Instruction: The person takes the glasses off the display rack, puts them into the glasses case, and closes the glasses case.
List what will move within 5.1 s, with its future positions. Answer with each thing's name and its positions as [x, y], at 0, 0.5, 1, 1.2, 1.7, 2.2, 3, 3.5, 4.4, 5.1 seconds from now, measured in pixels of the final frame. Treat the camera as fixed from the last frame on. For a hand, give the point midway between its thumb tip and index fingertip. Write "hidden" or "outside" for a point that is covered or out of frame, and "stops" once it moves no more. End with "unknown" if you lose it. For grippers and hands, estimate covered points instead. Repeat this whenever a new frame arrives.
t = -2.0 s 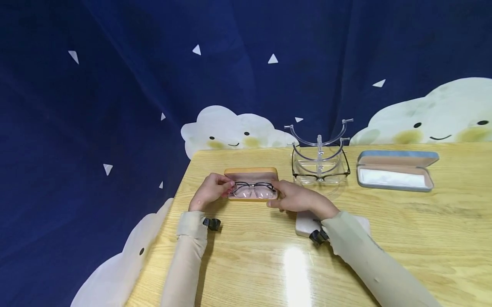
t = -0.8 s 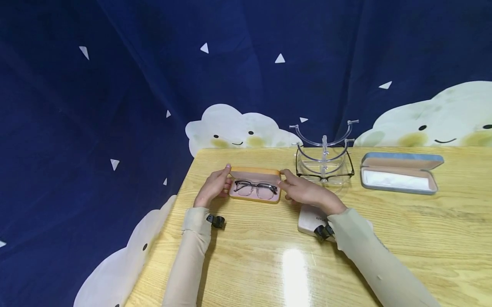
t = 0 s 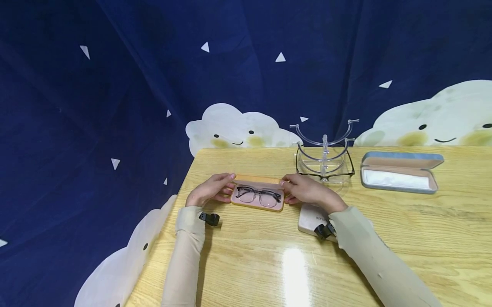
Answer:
orange glasses case: [258, 194] [256, 197] [256, 199] [257, 201] [256, 199] [253, 201] [259, 205] stops
left hand: [239, 179] [237, 190] [238, 177] [240, 179] [237, 187] [239, 184] [280, 175] [296, 167] [300, 171] [302, 169]
right hand: [282, 186] [281, 195] [278, 192] [276, 193] [272, 196] [275, 194] [315, 187] [344, 173] [355, 170] [354, 171]

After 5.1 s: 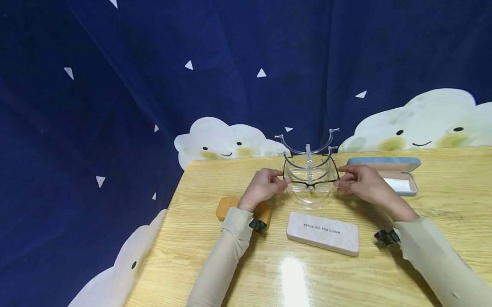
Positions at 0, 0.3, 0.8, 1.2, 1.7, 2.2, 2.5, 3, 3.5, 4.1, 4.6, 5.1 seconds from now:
black glasses with clear lower rims: [311, 186] [310, 187] [310, 186] [310, 185] [311, 182] [311, 181] [312, 181] [314, 180] [315, 178] [312, 170] stops
left hand: [289, 177] [288, 175] [290, 180] [289, 180] [287, 177] [286, 176] [284, 175] [283, 171] [281, 167] [278, 157] [280, 158] [280, 160]
right hand: [338, 176] [339, 176] [338, 176] [339, 174] [341, 172] [344, 175] [347, 175] [352, 174] [355, 170] [349, 158] [348, 159] [347, 163]

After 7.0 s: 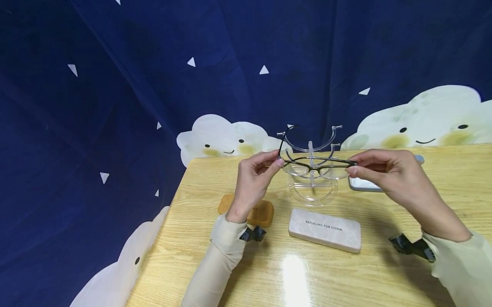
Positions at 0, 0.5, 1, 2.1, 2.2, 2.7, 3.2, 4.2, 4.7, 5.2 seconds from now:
black glasses with clear lower rims: [315, 170] [316, 170] [315, 169] [350, 151] [358, 151] [389, 158] [393, 165] [386, 176] stops
blue glasses case: [367, 182] [367, 182] [367, 182] [367, 182] [367, 182] [367, 182] [367, 182] [367, 182] [367, 182] [394, 168]
left hand: [284, 157] [283, 156] [286, 160] [318, 146] [325, 146] [355, 160] [361, 165] [364, 175] [362, 179] [360, 162]
right hand: [349, 168] [349, 168] [348, 167] [386, 145] [395, 144] [427, 148] [425, 159] [416, 172] [417, 171] [425, 159]

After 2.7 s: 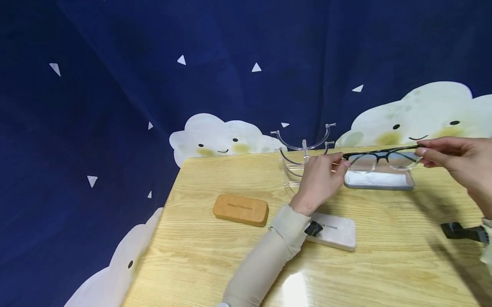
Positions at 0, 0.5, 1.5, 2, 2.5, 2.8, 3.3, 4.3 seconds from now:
black glasses with clear lower rims: [382, 156] [386, 163] [380, 174] [377, 172] [377, 173] [377, 176] [377, 180] hidden
blue glasses case: [379, 172] [379, 172] [379, 172] [379, 172] [379, 170] [379, 174] [379, 179] [379, 183]
left hand: [348, 158] [354, 163] [358, 173] [356, 177] [354, 160] [353, 163] [351, 166] [352, 181]
right hand: [420, 145] [418, 156] [409, 169] [410, 168] [418, 156] [416, 158] [411, 164] [405, 176]

